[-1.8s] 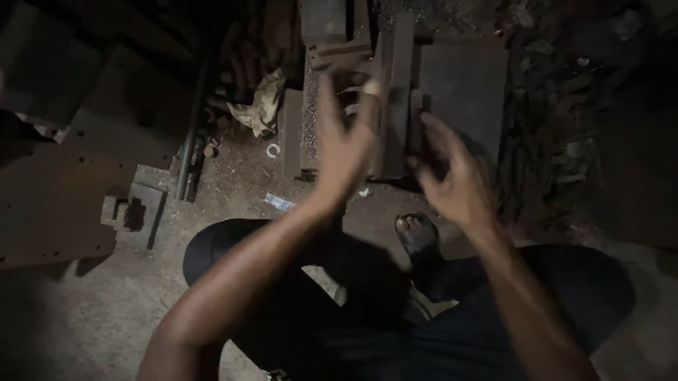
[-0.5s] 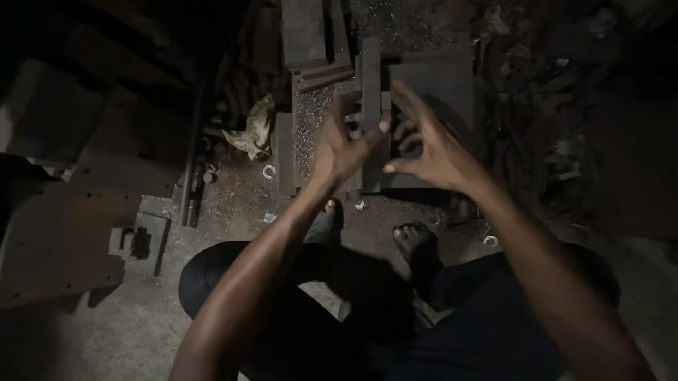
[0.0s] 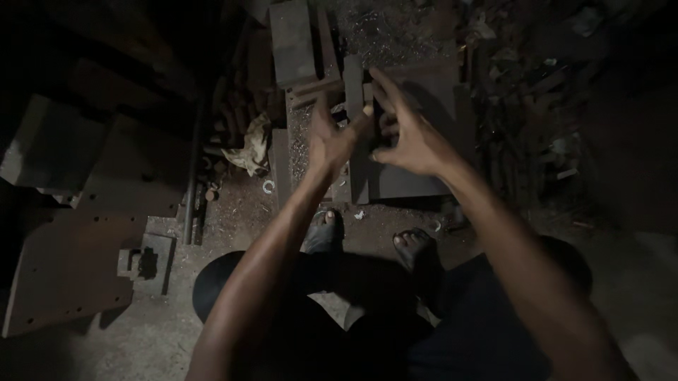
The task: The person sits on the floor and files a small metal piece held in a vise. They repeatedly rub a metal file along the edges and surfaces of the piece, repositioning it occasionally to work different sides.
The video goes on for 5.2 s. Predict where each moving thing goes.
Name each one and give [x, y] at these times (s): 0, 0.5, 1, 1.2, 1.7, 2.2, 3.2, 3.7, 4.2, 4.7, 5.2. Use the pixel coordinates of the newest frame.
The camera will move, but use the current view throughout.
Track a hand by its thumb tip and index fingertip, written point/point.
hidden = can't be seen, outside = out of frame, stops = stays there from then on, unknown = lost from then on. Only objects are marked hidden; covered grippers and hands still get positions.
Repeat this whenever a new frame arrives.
short round metal rod: hidden hidden hidden hidden hidden hidden [425, 50] [405, 67] [395, 66] [471, 55] [465, 73]
small flat rusty metal piece: [370, 116] [375, 114] [357, 101] [349, 101] [354, 95] [368, 102] [331, 82] [346, 93] [346, 94] [349, 96] [352, 102]
left hand: [374, 112]/[336, 82] [363, 116]/[338, 79] [375, 120]/[329, 64] [360, 122]/[321, 69] [363, 123]/[322, 69] [387, 110]/[332, 72] [335, 91]/[286, 51] [359, 109]/[303, 68] [358, 111]/[302, 64] [362, 108]/[307, 62] [351, 102]/[319, 66]
right hand: [372, 160]/[377, 71] [378, 143]/[388, 84] [657, 74]/[637, 69] outside/[665, 89] [532, 196]/[540, 189] [513, 201]/[516, 200] [406, 60]/[426, 30] [398, 72]/[432, 45] [385, 73]/[417, 49] [474, 58]/[484, 43] [473, 72]/[469, 64]

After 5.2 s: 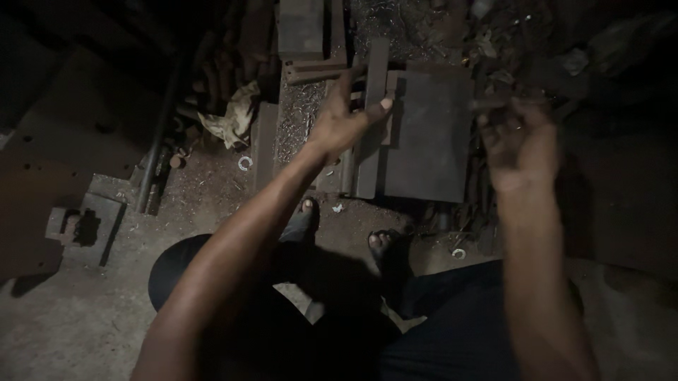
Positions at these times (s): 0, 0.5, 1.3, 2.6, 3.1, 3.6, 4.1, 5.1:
short round metal rod: [509, 103] [431, 123] [398, 108] [392, 113] stops
left hand: [392, 110]/[358, 65] [388, 111]/[357, 64] [387, 110]/[356, 66] [391, 80]/[395, 75] [388, 85]/[405, 66] [378, 79]/[387, 61] [376, 83]/[389, 63] [393, 87]/[386, 67]
right hand: [518, 103]/[512, 94] [424, 129]/[452, 87] [392, 161]/[414, 96] [383, 159]/[412, 112] [386, 160]/[411, 121] [388, 162]/[410, 125] [396, 165]/[415, 119] [391, 157]/[414, 122]

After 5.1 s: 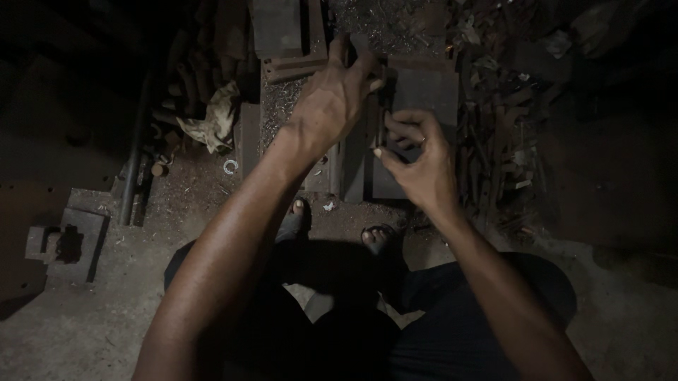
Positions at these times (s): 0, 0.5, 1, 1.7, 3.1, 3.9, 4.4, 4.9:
short round metal rod: [380, 110] [380, 111] [381, 110] [384, 105] [393, 107] [388, 104] [384, 104] [437, 107]
left hand: [375, 81]/[367, 61] [361, 78]/[365, 53] [370, 80]/[367, 62] [378, 82]/[337, 42] [374, 93]/[336, 45] stops
right hand: [377, 152]/[397, 115] [377, 153]/[399, 117] [377, 153]/[398, 116] [378, 150]/[398, 114] [398, 146]/[409, 90] [443, 102]/[461, 84] [408, 127]/[409, 107] [462, 113]/[462, 97]

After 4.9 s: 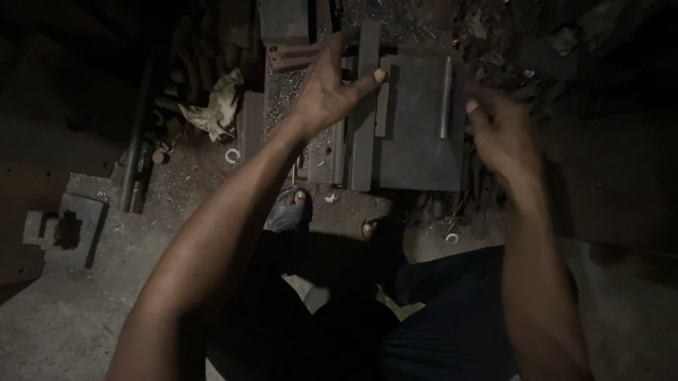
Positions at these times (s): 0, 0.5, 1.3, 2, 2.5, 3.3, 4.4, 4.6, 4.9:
short round metal rod: [446, 97] [445, 97] [393, 92] [461, 96] [404, 96] [387, 93] [405, 94] [393, 95] [393, 95]
left hand: [382, 81]/[343, 30] [382, 80]/[338, 29] [384, 81]/[349, 29] [381, 82]/[339, 30] [381, 84]/[346, 29] [338, 42]/[302, 21] [334, 44]/[312, 32] [341, 50]/[321, 33] [366, 63]/[319, 28]
right hand: [472, 103]/[472, 87] [500, 84]/[505, 61] [420, 124]/[406, 98] [461, 89]/[459, 93] [516, 87]/[507, 80] [385, 117]/[458, 72] [474, 99]/[466, 118] [484, 86]/[490, 67] [384, 149]/[408, 84]

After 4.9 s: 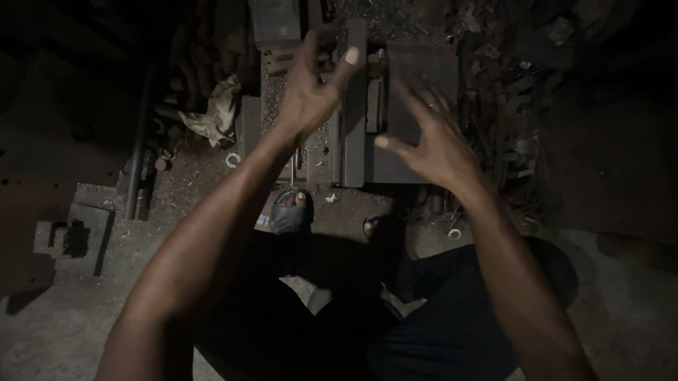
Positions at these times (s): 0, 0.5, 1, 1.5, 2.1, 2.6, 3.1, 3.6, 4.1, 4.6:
short round metal rod: [382, 91] [388, 89] [404, 87] [409, 94] [420, 101] [415, 98] stops
left hand: [354, 61]/[308, 28] [387, 122]/[369, 44] [382, 139]/[369, 45] [381, 143]/[367, 46] [377, 146]/[366, 44] [372, 150]/[364, 44] [372, 144]/[361, 47] [371, 147]/[364, 50] [313, 46]/[284, 17] [370, 99]/[333, 43]
right hand: [377, 147]/[399, 80] [393, 138]/[404, 78] [400, 133]/[404, 90] [420, 126]/[419, 108] [435, 110]/[432, 95] [441, 97]/[447, 71] [443, 104]/[448, 88] [437, 104]/[441, 90] stops

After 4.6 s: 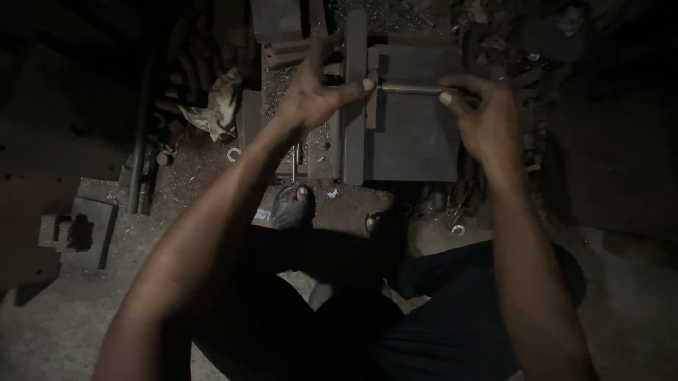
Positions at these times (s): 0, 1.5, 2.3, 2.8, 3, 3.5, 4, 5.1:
short round metal rod: [418, 89] [417, 92] [418, 93] [419, 94] [421, 128] [408, 125] [414, 121] [417, 84]
right hand: [439, 97]/[443, 83] [440, 100]/[443, 86] [440, 96]/[443, 76] [429, 107]/[430, 87] [429, 127]/[426, 113] [420, 137]/[420, 122] [423, 131]/[424, 119] [410, 112]/[422, 88]

